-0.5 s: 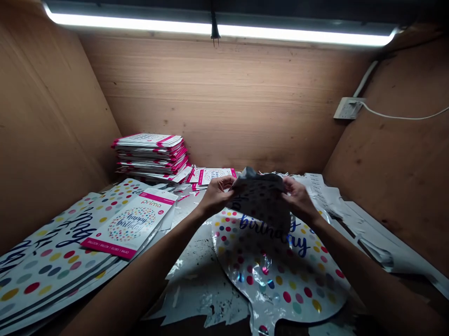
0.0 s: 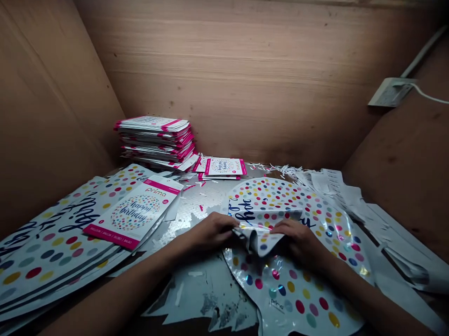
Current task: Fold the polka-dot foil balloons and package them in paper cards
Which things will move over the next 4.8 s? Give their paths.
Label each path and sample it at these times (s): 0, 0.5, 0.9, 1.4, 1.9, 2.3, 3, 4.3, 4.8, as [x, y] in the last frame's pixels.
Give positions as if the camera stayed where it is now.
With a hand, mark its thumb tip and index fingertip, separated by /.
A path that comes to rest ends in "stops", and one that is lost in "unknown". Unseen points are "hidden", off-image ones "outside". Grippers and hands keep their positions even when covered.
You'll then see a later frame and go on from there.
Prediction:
polka-dot foil balloon: [261, 233] [256, 217] [256, 218] [265, 220] [265, 235] outside [283, 252] [275, 222] [280, 223]
left hand: [233, 232]/[241, 234] [234, 230]/[239, 226] [234, 222]/[227, 225] [262, 228]/[248, 202] [254, 226]/[258, 211] [276, 288]/[299, 273] [265, 262]/[274, 255] [262, 217]/[262, 227] [264, 216]/[269, 225]
right hand: [285, 237]/[269, 233] [281, 221]/[275, 224] [278, 221]/[275, 205] [287, 218]/[280, 211] [273, 235]/[265, 226] outside/[281, 319] [295, 258]/[282, 248] [285, 213]/[280, 210] [285, 217]/[281, 213]

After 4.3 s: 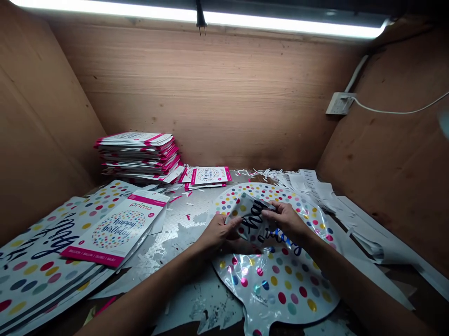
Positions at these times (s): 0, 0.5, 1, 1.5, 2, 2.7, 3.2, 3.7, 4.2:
polka-dot foil balloon: [254, 222] [259, 223] [262, 227] [267, 228] [283, 223] [287, 205] [288, 211] [284, 209] [280, 210]
pink and white paper card sleeve: [119, 228] [119, 228] [123, 233] [235, 221] [258, 217] [237, 196] [241, 200] [243, 206] [246, 203]
left hand: [242, 219]/[244, 229] [243, 218]/[250, 226] [129, 248]/[119, 233] [227, 220]/[224, 221] [248, 239]/[262, 193] [238, 217]/[254, 181] [240, 217]/[264, 188] [245, 233]/[263, 189] [251, 228]/[266, 189]
right hand: [262, 213]/[259, 211] [262, 216]/[260, 213] [268, 229]/[269, 228] [276, 226]/[279, 234] [277, 213]/[269, 210] [293, 203]/[287, 203] [292, 209]/[293, 211] [290, 200]/[289, 196] [282, 201]/[277, 208]

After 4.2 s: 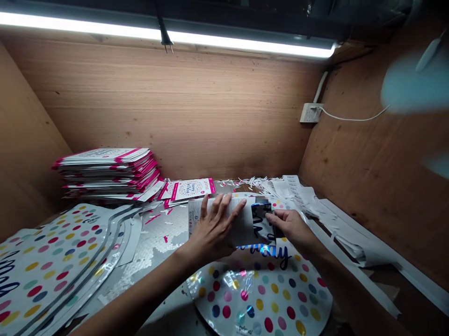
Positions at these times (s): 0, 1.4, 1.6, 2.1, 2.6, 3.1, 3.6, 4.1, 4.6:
pink and white paper card sleeve: [224, 221] [229, 248] [237, 238] [252, 284] [251, 282] [259, 279] [256, 269] [248, 281] [249, 290]
left hand: [234, 247]/[245, 203] [245, 241]/[242, 210] [243, 225]/[245, 219] [249, 247]/[250, 245] [249, 251]/[250, 250] [250, 251]/[243, 259] [247, 249]/[251, 244] [239, 247]/[236, 214] [239, 253]/[243, 230]
right hand: [262, 215]/[259, 222] [257, 233]/[253, 220] [259, 216]/[262, 198] [249, 232]/[247, 231] [250, 236]/[245, 237] [252, 238]/[249, 243] [275, 216]/[274, 218] [255, 234]/[250, 225] [254, 238]/[250, 238]

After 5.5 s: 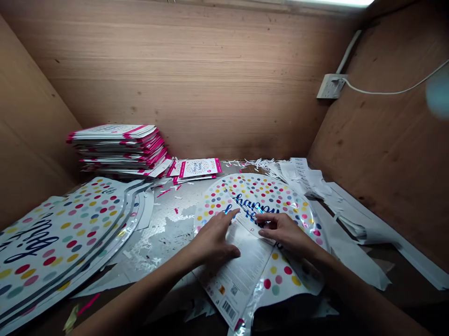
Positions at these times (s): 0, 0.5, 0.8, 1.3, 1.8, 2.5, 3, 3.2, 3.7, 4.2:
pink and white paper card sleeve: [237, 266] [244, 270] [242, 274] [193, 168] [180, 167] stops
polka-dot foil balloon: [260, 227] [260, 227] [260, 227] [260, 227] [264, 230] [261, 230] [261, 179] [260, 209] [259, 228] [257, 205]
left hand: [240, 255]/[238, 210] [249, 265]/[246, 207] [249, 270]/[258, 213] [201, 171]/[207, 169] [221, 237]/[229, 226] [204, 242]/[220, 234] [200, 167]/[209, 165] [195, 177]/[204, 174] [197, 224]/[210, 218] [213, 192]/[202, 198]
right hand: [260, 229]/[255, 215] [269, 230]/[261, 227] [271, 234]/[269, 234] [275, 223]/[271, 222] [256, 276]/[263, 278] [304, 243]/[290, 234] [325, 189]/[312, 183] [315, 215]/[307, 205] [316, 253]/[301, 242] [295, 208]/[305, 215]

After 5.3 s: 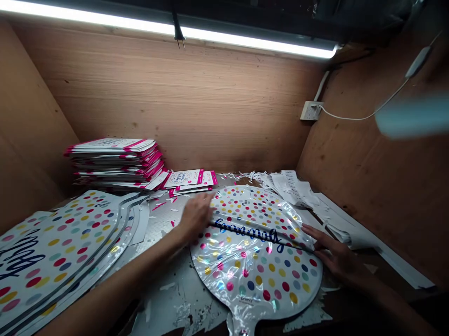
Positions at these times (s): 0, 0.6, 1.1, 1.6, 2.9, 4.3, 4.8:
polka-dot foil balloon: [256, 217] [254, 213] [145, 83] [264, 278] [241, 232] [237, 232] [233, 229]
left hand: [215, 209]/[218, 196] [259, 214]/[258, 215] [153, 108]/[152, 127] [231, 288]/[231, 292] [233, 265]/[233, 236] [216, 243]/[217, 237] [215, 234]/[210, 238]
right hand: [316, 251]/[304, 229] [310, 255]/[304, 232] [285, 287]/[269, 257] [292, 273]/[291, 226] [251, 220]/[257, 224] [257, 235]/[250, 237] [248, 225]/[251, 229]

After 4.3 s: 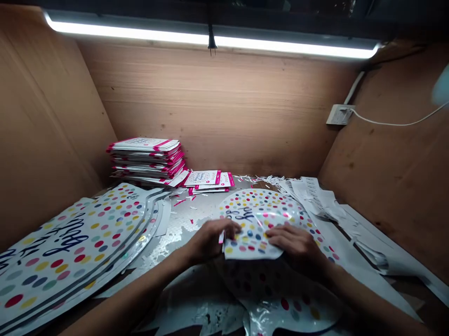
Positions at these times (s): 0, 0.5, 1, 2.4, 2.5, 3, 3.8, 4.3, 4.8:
polka-dot foil balloon: [256, 235] [250, 231] [254, 229] [280, 321] [274, 289] [278, 258] [270, 231] [274, 230] [267, 218]
left hand: [235, 244]/[236, 238] [232, 234]/[227, 237] [250, 234]/[242, 215] [259, 271]/[268, 268] [252, 264]/[263, 262] [256, 275]/[269, 255] [271, 254]/[271, 231] [268, 240]/[270, 236] [256, 212]/[260, 224]
right hand: [278, 241]/[269, 242] [266, 229]/[269, 234] [259, 227]/[256, 213] outside/[270, 318] [286, 296]/[270, 277] [285, 265]/[273, 256] [282, 239]/[286, 212] [289, 234]/[282, 234] [280, 213]/[272, 217]

